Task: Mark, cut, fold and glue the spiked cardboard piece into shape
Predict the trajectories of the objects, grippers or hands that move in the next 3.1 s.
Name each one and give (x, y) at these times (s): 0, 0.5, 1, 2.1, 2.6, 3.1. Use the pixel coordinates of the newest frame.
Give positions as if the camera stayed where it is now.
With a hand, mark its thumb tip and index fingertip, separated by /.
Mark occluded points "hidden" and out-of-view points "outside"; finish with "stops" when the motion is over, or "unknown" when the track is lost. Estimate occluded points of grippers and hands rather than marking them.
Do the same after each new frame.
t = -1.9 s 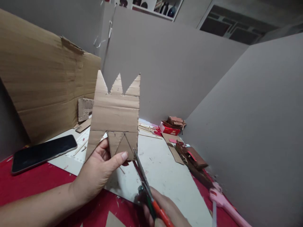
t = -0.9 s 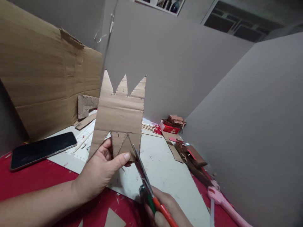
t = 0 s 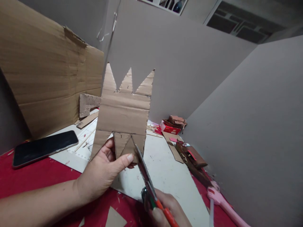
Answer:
spiked cardboard piece: (123, 116) (122, 117) (123, 122) (126, 128) (150, 116) (125, 129)
scissors with orange and green handles: (150, 187) (148, 191) (146, 188) (148, 192) (167, 178) (155, 186)
left hand: (136, 152)/(130, 140) (133, 146)/(130, 137) (135, 150)/(131, 142) (138, 158)/(136, 151) (129, 162)/(135, 142) (131, 143)/(129, 131)
right hand: (151, 208)/(155, 214) (149, 216)/(154, 218) (148, 213)/(147, 214) (148, 214)/(152, 221) (164, 189)/(163, 211) (159, 200)/(163, 215)

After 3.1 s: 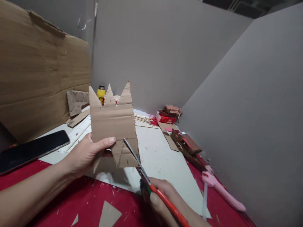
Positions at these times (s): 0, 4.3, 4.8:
spiked cardboard piece: (113, 124) (114, 124) (96, 109)
left hand: (118, 138)/(118, 126) (112, 142)/(113, 134) (106, 121)/(107, 115)

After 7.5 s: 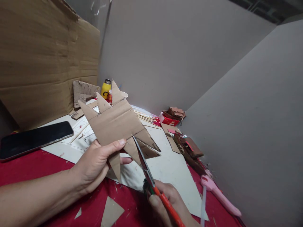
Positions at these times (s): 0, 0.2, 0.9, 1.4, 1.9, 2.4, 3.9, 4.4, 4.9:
spiked cardboard piece: (116, 124) (114, 124) (114, 109) (119, 113) (120, 117) (119, 115) (117, 116) hidden hidden
scissors with orange and green handles: (150, 181) (150, 180) (168, 185) (160, 181) (157, 182) (154, 179) (156, 182) (155, 179) (157, 180)
left hand: (127, 140)/(129, 138) (125, 139)/(128, 138) (123, 125)/(122, 117) (126, 130)/(123, 128) (128, 134)/(126, 126) (126, 133)/(121, 126) (130, 127)/(119, 113) unknown
right hand: (149, 194)/(157, 207) (149, 196)/(156, 205) (180, 216)/(169, 211) (166, 198)/(167, 206) (159, 199)/(166, 208) (158, 198)/(165, 203) (170, 202)/(174, 213) (163, 204)/(172, 211) (174, 201)/(169, 208)

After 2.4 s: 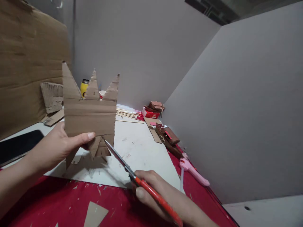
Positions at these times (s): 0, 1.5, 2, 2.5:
left hand: (98, 135)/(95, 128) (100, 128)/(93, 115) unknown
right hand: (133, 193)/(144, 195) (143, 194)/(151, 202) (139, 197)/(151, 200) (146, 192)/(148, 199)

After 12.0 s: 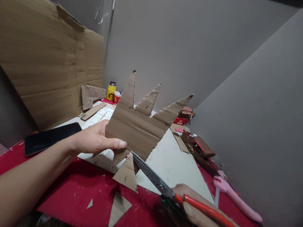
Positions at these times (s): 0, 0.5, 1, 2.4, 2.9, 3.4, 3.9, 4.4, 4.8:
spiked cardboard piece: (136, 130) (136, 130) (124, 111) (124, 117) stops
scissors with orange and green handles: hidden hidden (153, 176) (158, 172) (160, 175) (160, 176) (158, 175) (158, 177) (157, 178)
left hand: (129, 147)/(136, 135) (130, 147)/(134, 136) (127, 126)/(124, 120) (131, 131)/(130, 127) (132, 132)/(129, 121) (133, 133)/(131, 129) (133, 132)/(131, 131) (133, 133)/(130, 125) (132, 134)/(131, 128)

